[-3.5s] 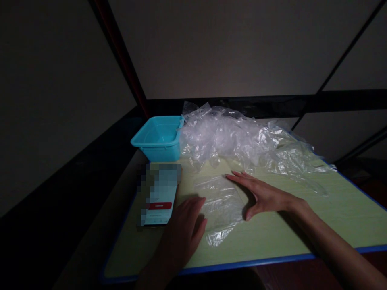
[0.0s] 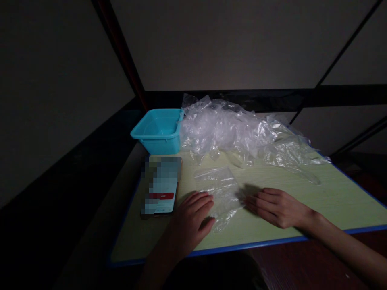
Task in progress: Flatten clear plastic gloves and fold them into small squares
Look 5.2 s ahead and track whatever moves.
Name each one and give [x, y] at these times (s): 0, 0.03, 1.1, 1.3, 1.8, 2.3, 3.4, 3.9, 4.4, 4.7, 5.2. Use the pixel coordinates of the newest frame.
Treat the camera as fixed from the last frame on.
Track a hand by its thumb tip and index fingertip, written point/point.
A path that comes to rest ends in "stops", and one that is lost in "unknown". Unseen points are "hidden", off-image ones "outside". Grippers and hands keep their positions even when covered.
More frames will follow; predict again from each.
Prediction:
clear plastic glove: [219, 196] [219, 196] [219, 196] [219, 196] [220, 196] [221, 196] [227, 201] [224, 188] [221, 186] [222, 185] [225, 184]
left hand: [212, 217]/[218, 206] [212, 218]/[218, 206] [210, 217]/[218, 204] [210, 216]/[218, 205] [210, 217]/[218, 205] [209, 217]/[218, 202] [202, 206]/[205, 195] [198, 202]/[201, 190] [199, 203]/[198, 185] [197, 204]/[198, 185] [196, 208]/[205, 200]
right hand: [257, 210]/[250, 209] [257, 210]/[250, 209] [257, 209]/[247, 208] [255, 209]/[246, 209] [244, 196]/[235, 193] [243, 193]/[234, 190] [255, 200]/[242, 198] [245, 185]/[238, 180] [242, 180]/[239, 173] [243, 180]/[240, 175] [249, 176]/[249, 174]

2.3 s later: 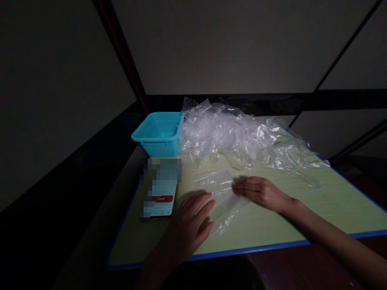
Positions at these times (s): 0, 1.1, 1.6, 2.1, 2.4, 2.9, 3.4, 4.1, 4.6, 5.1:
clear plastic glove: [221, 199] [226, 205] [223, 191] [221, 189] [221, 188] [225, 187] [226, 187] [219, 185] [217, 182] [218, 182]
left hand: [208, 220]/[217, 205] [201, 209]/[204, 198] [198, 205]/[201, 193] [199, 206]/[198, 188] [197, 207]/[197, 188] [195, 211]/[204, 204] [222, 227]/[233, 219] [223, 215]/[228, 196] [235, 225]/[240, 197] [236, 226]/[240, 196]
right hand: [243, 197]/[233, 193] [254, 204]/[242, 201] [244, 188]/[237, 183] [241, 184]/[238, 176] [243, 183]/[240, 178] [249, 179]/[249, 177] [255, 185]/[242, 176] [252, 211]/[242, 201] [247, 214]/[239, 197] [247, 213]/[238, 198]

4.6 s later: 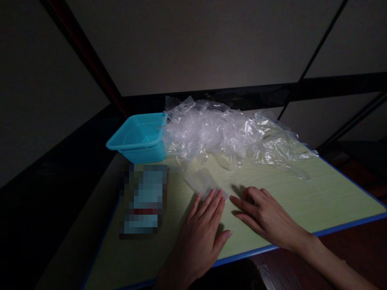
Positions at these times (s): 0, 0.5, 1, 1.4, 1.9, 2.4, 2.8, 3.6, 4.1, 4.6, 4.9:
left hand: [226, 230]/[230, 199] [227, 230]/[230, 198] [226, 230]/[230, 199] [221, 230]/[224, 198] [211, 234]/[221, 210] [211, 236]/[220, 212] [207, 236]/[217, 226] [223, 247]/[228, 222] [240, 245]/[226, 214] [245, 237]/[222, 210] [246, 239]/[218, 211]
right hand: [238, 216]/[229, 199] [238, 216]/[229, 200] [238, 216]/[230, 197] [236, 217]/[228, 198] [237, 215]/[228, 198] [237, 214]/[228, 197] [238, 215]/[228, 197] [236, 222]/[230, 201] stops

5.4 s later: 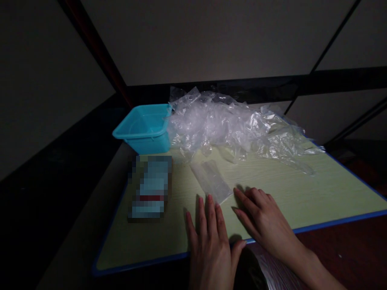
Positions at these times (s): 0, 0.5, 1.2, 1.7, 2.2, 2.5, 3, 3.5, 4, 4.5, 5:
left hand: [243, 237]/[220, 205] [213, 236]/[213, 208] [214, 237]/[212, 208] [209, 225]/[209, 199] [206, 227]/[208, 200] [205, 227]/[206, 196] [243, 250]/[230, 200] [225, 228]/[230, 205] [222, 221]/[226, 213] [223, 219]/[228, 204] [226, 215]/[228, 204]
right hand: [238, 210]/[233, 191] [237, 216]/[230, 195] [232, 227]/[226, 198] [231, 225]/[226, 198] [233, 223]/[226, 198] [232, 223]/[226, 199] [232, 224]/[225, 200] [232, 240]/[210, 207] [213, 224]/[192, 207] [207, 200]/[188, 190] [204, 192]/[186, 182]

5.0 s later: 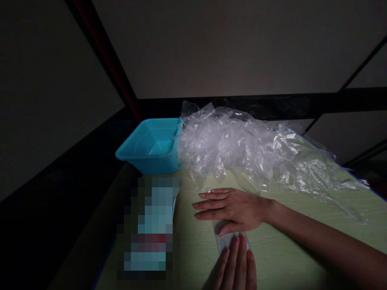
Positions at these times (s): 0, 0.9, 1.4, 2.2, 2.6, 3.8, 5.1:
left hand: [249, 274]/[250, 253] [247, 282]/[250, 249] [235, 285]/[250, 249] [234, 278]/[249, 249] [239, 279]/[250, 250] [235, 281]/[250, 251] [239, 284]/[250, 251]
right hand: [220, 236]/[197, 218] [233, 174]/[216, 169] [245, 218]/[232, 197] [244, 219]/[231, 195] [246, 201]/[231, 190] [249, 209]/[232, 201] [245, 220]/[229, 204]

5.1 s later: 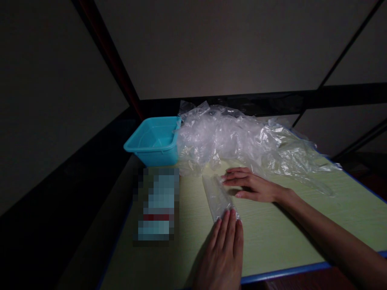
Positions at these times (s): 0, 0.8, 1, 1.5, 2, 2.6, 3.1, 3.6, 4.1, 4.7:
left hand: [231, 248]/[240, 223] [230, 252]/[240, 223] [229, 251]/[240, 223] [228, 254]/[240, 223] [228, 261]/[240, 222] [225, 256]/[239, 222] [229, 257]/[241, 222] [229, 257]/[240, 222] [226, 267]/[240, 223] [225, 274]/[241, 224]

